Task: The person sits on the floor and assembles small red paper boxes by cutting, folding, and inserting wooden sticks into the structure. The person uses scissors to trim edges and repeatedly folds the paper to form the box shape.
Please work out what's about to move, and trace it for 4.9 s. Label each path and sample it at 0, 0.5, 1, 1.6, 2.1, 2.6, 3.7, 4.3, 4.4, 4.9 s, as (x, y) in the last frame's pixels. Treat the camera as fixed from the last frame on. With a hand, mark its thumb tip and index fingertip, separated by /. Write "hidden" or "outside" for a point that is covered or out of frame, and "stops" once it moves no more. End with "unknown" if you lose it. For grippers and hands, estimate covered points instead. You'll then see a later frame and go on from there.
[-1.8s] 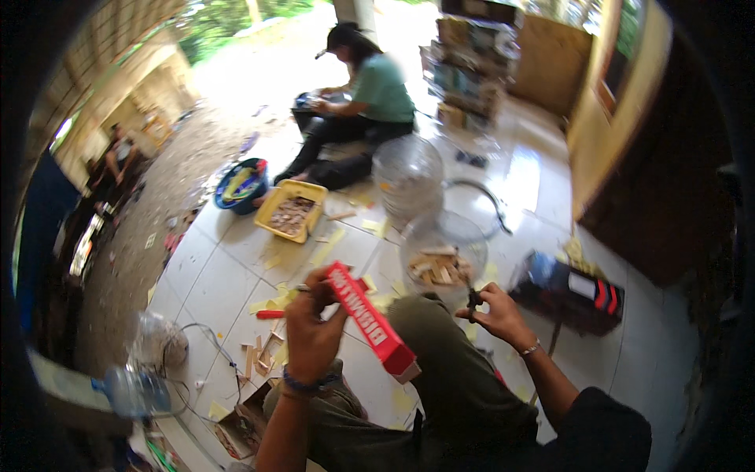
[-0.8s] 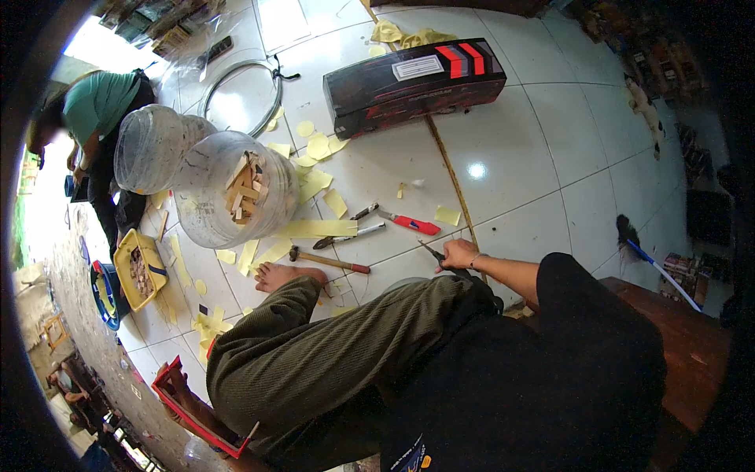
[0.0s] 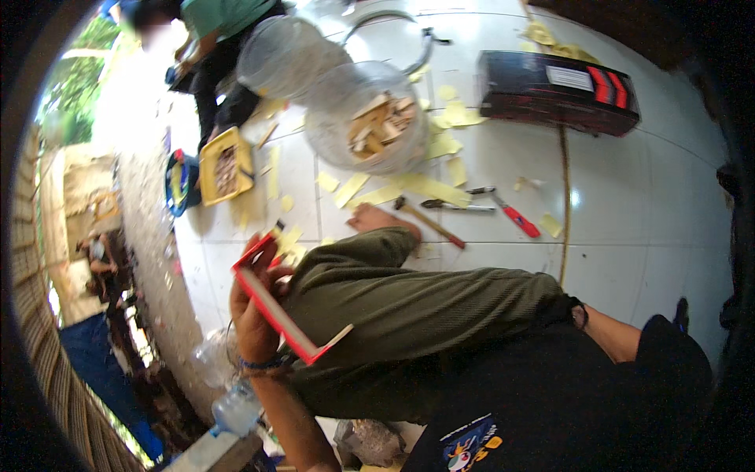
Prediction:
red BISMILLAH box frame piece: (276, 309) (286, 318) (276, 298) (304, 201) (263, 206) (257, 264) (169, 277) (183, 273) (174, 282) (171, 307)
black-handled scissors: (517, 256) (513, 255) (461, 209) (361, 195) (417, 188) (476, 228) hidden hidden hidden hidden
small red sticker sheet: hidden hidden hidden hidden hidden hidden (206, 284) (199, 270) (189, 274) (190, 288)
left hand: (259, 284)/(255, 246) (231, 290)/(264, 243) (220, 274)/(223, 240) (383, 266)/(351, 201) (306, 233)/(301, 187) (244, 260)/(245, 240) (205, 298)/(204, 285) (211, 293)/(215, 272) (205, 300)/(202, 276) (210, 291)/(193, 289)
right hand: (530, 290)/(525, 293) (512, 262)/(508, 266) (447, 219)/(470, 214) (352, 236)/(370, 219) (418, 205)/(418, 194) (472, 204)/(478, 199) (205, 269)/(170, 275) (239, 289)/(210, 289) (228, 282)/(210, 273) (213, 287)/(211, 276)

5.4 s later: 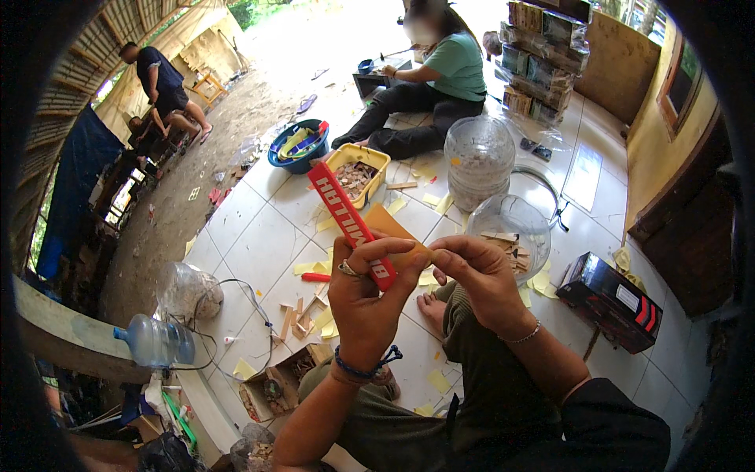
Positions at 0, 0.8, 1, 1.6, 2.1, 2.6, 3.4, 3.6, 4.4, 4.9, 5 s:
red BISMILLAH box frame piece: (349, 222) (361, 222) (352, 217) (360, 213) (340, 205) (384, 226) (377, 218) (385, 218) (383, 220) (391, 226) (391, 227)
small red sticker sheet: (389, 230) (399, 234) (389, 224) (397, 221) (411, 239) (414, 266) (414, 274) (417, 276) (410, 278) (415, 282) (416, 283)
left hand: (418, 259)/(405, 241) (416, 271)/(419, 257) (412, 262)/(414, 243) (419, 259)/(418, 238) (401, 242)/(387, 224) (415, 265)/(411, 251) (419, 273)/(404, 244) (424, 277)/(407, 243) (412, 273)/(403, 255) (415, 274)/(413, 259) (415, 275)/(413, 260)
right hand: (440, 258)/(425, 252) (432, 264)/(420, 256) (426, 265)/(414, 256) (437, 257)/(422, 245) (447, 251)/(445, 237) (439, 269)/(438, 254) (441, 267)/(426, 267) (442, 273)/(429, 269) stops

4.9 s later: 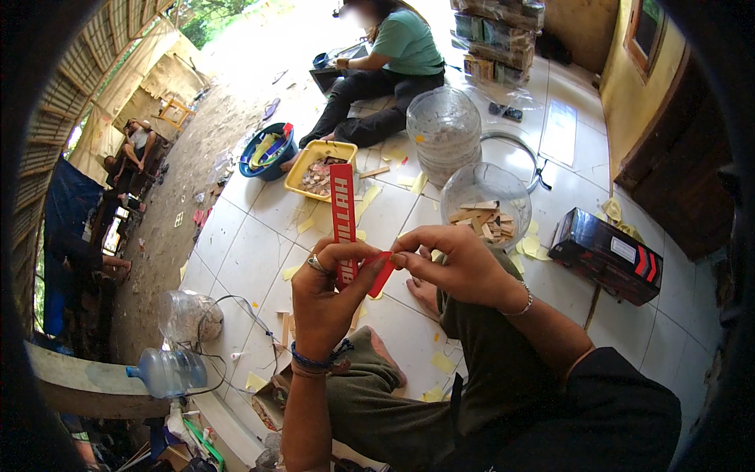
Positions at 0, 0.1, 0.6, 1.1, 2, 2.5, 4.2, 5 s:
red BISMILLAH box frame piece: (343, 222) (345, 222) (337, 220) (338, 222) (345, 221) (350, 226) (328, 238) (342, 232)
small red sticker sheet: (380, 274) (381, 274) (375, 273) (375, 275) (386, 228) (373, 230) (404, 213) (390, 311)
left hand: (377, 265)/(371, 251) (378, 266)/(372, 252) (372, 263)/(364, 249) (372, 265)/(365, 249) (383, 255)/(375, 244) (386, 259)/(377, 248) (325, 240)/(331, 214) (326, 246)/(329, 215)
right hand: (403, 263)/(394, 251) (403, 265)/(397, 253) (407, 264)/(395, 256) (402, 266)/(393, 255) (404, 248)/(397, 241) (401, 250)/(392, 239) (423, 214)/(424, 211) (383, 292)/(377, 274)

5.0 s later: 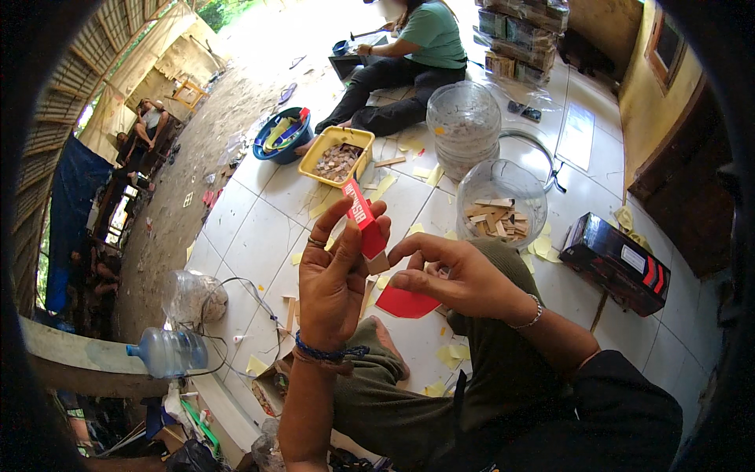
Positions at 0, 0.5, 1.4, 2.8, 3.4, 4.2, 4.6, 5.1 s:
red BISMILLAH box frame piece: (363, 217) (375, 203) (365, 210) (427, 218) (366, 184) (382, 200) (390, 222) (399, 221)
small red sticker sheet: (406, 301) (407, 281) (400, 295) hidden (416, 252) (413, 271) (419, 270) (420, 263)
left hand: (347, 230)/(349, 199) (365, 237)/(323, 202) (367, 247)/(391, 234) (384, 275)/(375, 237) (390, 269)/(374, 230) (390, 253)/(376, 222) (401, 258)/(384, 218) (382, 240)/(385, 215)
right hand: (400, 281)/(395, 263) (408, 253)/(392, 245) (400, 270)/(390, 263) (415, 267)/(408, 242) (412, 262)/(405, 240) (420, 251)/(416, 242) (423, 242)/(419, 239) (419, 247)/(422, 226)

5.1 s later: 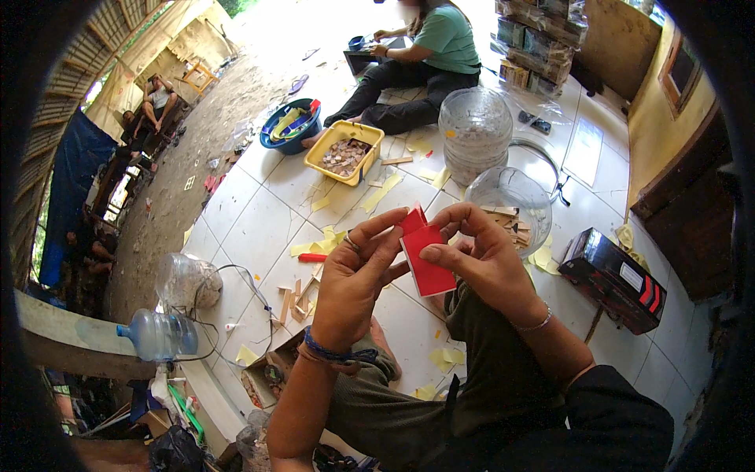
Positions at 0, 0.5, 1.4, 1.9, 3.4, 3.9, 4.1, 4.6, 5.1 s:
red BISMILLAH box frame piece: (412, 219) (406, 224) (383, 260) (390, 268) (375, 232) (375, 211) (383, 212) (395, 214) (400, 215)
small red sticker sheet: (429, 263) (448, 287) (463, 312) (470, 311) (415, 295) (415, 274) (416, 265) (417, 265) (423, 267)
left hand: (393, 237)/(397, 213) (395, 237)/(383, 205) (409, 290)/(396, 236) (410, 288)/(404, 239) (343, 219)/(372, 204) (356, 223)/(378, 211) (368, 229)/(389, 212) (374, 230)/(394, 212) (403, 243)/(396, 209)
right hand: (430, 247)/(434, 226) (436, 243)/(427, 238) (436, 279)/(425, 291) (442, 277)/(429, 294) (418, 282)/(407, 268) (428, 251)/(422, 242) (430, 245)/(424, 238) (435, 240)/(427, 235) (437, 238)/(430, 233)

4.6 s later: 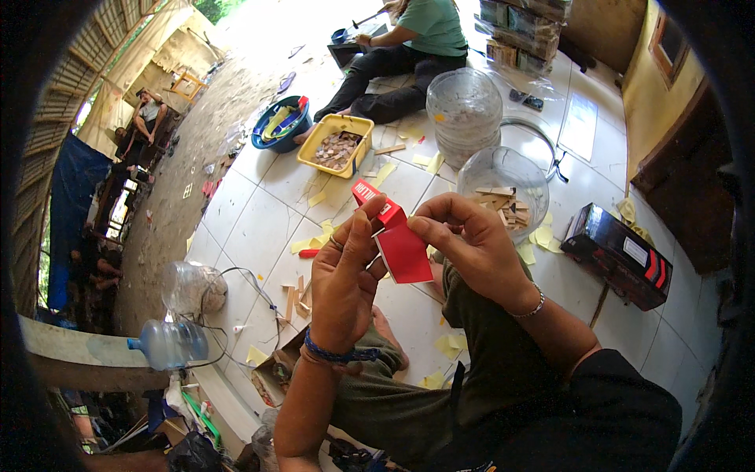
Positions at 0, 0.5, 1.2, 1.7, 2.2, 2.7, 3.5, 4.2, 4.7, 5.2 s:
red BISMILLAH box frame piece: (377, 204) (383, 205) (383, 209) (384, 210) (366, 196) (369, 202) (368, 204) (370, 205) (374, 196) (391, 186)
small red sticker sheet: (405, 254) (411, 256) (410, 256) (407, 256) (399, 244) (397, 248) (398, 250) (398, 251) (401, 241) (410, 226)
left hand: (356, 223)/(377, 202) (387, 233)/(380, 199) (396, 236)/(380, 197) (391, 234)/(378, 195) (381, 229)/(361, 190) (376, 228)/(360, 192) (378, 226)/(363, 194) (375, 228)/(362, 193) (380, 229)/(362, 189) (396, 238)/(348, 185)
right hand: (419, 227)/(413, 222) (423, 225)/(416, 220) (422, 227)/(417, 216) (418, 231)/(418, 205) (410, 247)/(408, 229) (407, 243)/(404, 234) (410, 242)/(407, 235) (407, 239)/(404, 233) (401, 259)/(403, 243) (408, 247)/(404, 234)

